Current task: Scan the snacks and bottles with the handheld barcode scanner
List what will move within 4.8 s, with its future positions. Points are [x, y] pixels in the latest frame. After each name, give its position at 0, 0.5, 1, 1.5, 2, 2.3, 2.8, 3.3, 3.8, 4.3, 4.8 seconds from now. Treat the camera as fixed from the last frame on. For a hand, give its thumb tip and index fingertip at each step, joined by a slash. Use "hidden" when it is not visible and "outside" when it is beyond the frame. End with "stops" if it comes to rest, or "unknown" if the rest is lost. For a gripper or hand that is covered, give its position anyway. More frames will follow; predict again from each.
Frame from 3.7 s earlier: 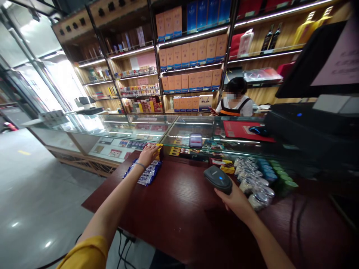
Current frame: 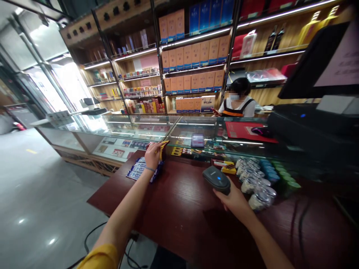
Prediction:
gray handheld barcode scanner: [217, 180] [218, 180] [236, 177] [261, 173] [279, 173] [274, 172] [242, 172] [209, 184] [210, 183] [215, 181] [216, 181]
red and yellow snack packet: [223, 164] [223, 164] [223, 164] [223, 164] [223, 164] [224, 166] [187, 162] [181, 162] [181, 162] [168, 145] [158, 144]
left hand: [159, 148]/[163, 145] [158, 152]/[162, 147] [161, 153]/[162, 145] [199, 161]/[201, 156] [227, 174]/[232, 166] [225, 172]/[232, 170] [187, 163]/[184, 161] [180, 164]/[177, 160] [180, 164]/[177, 161] [167, 152]/[167, 148] [157, 149]/[161, 146]

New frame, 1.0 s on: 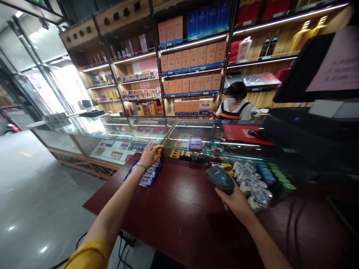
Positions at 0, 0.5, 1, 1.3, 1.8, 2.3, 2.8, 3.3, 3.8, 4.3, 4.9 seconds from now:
gray handheld barcode scanner: [233, 179] [256, 175] [274, 174] [269, 174] [238, 174] [206, 186] [208, 185] [212, 183] [213, 183] [213, 183] [244, 173]
red and yellow snack packet: [223, 165] [223, 165] [223, 165] [222, 168] [185, 164] [179, 164] [179, 164] [166, 148] [156, 146] stops
left hand: [159, 155]/[160, 148] [196, 163]/[198, 158] [224, 176]/[230, 168] [222, 174]/[229, 172] [185, 165]/[182, 164] [178, 166]/[175, 162] [178, 166]/[175, 163] [165, 154]/[165, 150] [155, 151]/[159, 148] [160, 155]/[159, 148] [187, 163]/[187, 157]

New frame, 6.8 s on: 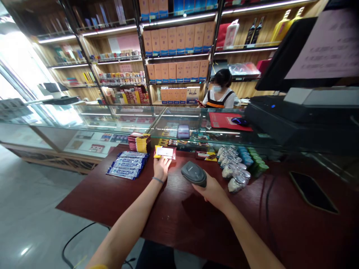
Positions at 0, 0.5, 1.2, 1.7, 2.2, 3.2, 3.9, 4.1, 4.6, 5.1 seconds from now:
gray handheld barcode scanner: [194, 174] [198, 170] [201, 169] [202, 168] [209, 164] [248, 156] [236, 158] [228, 159] [196, 172] [197, 172]
red and yellow snack packet: [165, 152] [165, 150] [140, 134] stops
red and yellow snack packet: [206, 156] [206, 156] [206, 156] [206, 156] [208, 156] [211, 155] [184, 158] [173, 155] [165, 155] [167, 156]
left hand: [164, 155]/[161, 151] [163, 150]/[161, 151] [137, 137]/[141, 135] [143, 142]/[144, 137] [152, 143]/[150, 135] [214, 162]/[213, 155] [178, 154]/[180, 156] [169, 154]/[169, 156] [167, 158]/[165, 153] [167, 158]/[166, 152]
right hand: [193, 184]/[193, 174] [196, 179]/[196, 171] [198, 178]/[199, 168] [198, 177]/[200, 168] [204, 172]/[206, 168] [236, 160]/[238, 168] [225, 163]/[226, 170] [218, 165]/[222, 175] [194, 181]/[196, 168] [195, 183]/[195, 175]

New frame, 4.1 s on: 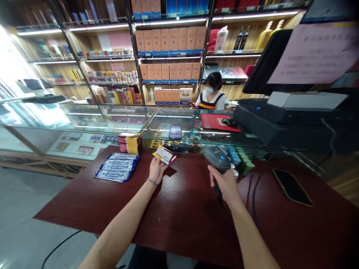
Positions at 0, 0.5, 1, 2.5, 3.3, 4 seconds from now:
gray handheld barcode scanner: [217, 158] [186, 173] [187, 173] [197, 166] [220, 160] [280, 164]
red and yellow snack packet: [164, 155] [157, 157] [158, 157] [130, 135] stops
left hand: [161, 155]/[161, 157] [158, 159]/[157, 154] [159, 159]/[158, 153] [129, 140]/[131, 137] [160, 149]/[158, 140] [228, 190]/[229, 175]
right hand: [207, 165]/[211, 175] [185, 182]/[187, 169] [186, 183]/[186, 175] [190, 174]/[194, 171] [211, 167]/[216, 177] [265, 167]/[267, 172]

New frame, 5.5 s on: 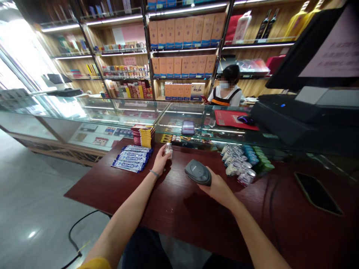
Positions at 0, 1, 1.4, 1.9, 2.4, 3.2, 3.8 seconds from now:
gray handheld barcode scanner: [198, 173] [202, 169] [204, 169] [203, 169] [216, 160] [293, 159] [242, 150]
small clear bottle with silver cap: [168, 151] [162, 147] [160, 142] stops
small clear bottle with silver cap: [232, 170] [232, 170] [232, 170] [232, 170] [233, 170] [234, 169] [188, 154]
left hand: [170, 153]/[169, 145] [165, 151]/[161, 145] [164, 143]/[160, 139] [163, 143]/[158, 137] [177, 148]/[174, 140] [235, 174]/[236, 164] [187, 153]/[184, 144]
right hand: [199, 185]/[197, 171] [202, 180]/[200, 169] [203, 179]/[202, 170] [203, 179]/[202, 167] [212, 170]/[214, 161] [272, 160]/[272, 173] [234, 158]/[241, 147]

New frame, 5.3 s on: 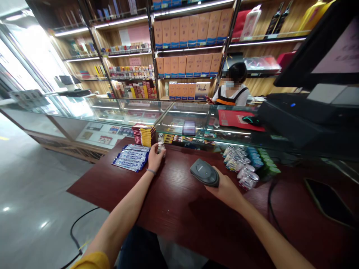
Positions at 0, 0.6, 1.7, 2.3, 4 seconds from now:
gray handheld barcode scanner: [205, 173] [208, 171] [279, 150] [321, 150] hidden
small clear bottle with silver cap: [250, 181] [250, 181] [250, 181] [248, 177] [168, 146]
left hand: [166, 149]/[161, 143] [162, 145]/[157, 140] [198, 155]/[193, 145] [253, 187]/[245, 170] [171, 148]/[167, 145]
right hand: [206, 185]/[205, 174] [208, 182]/[208, 172] [260, 157]/[269, 168] [297, 155]/[301, 170] unknown

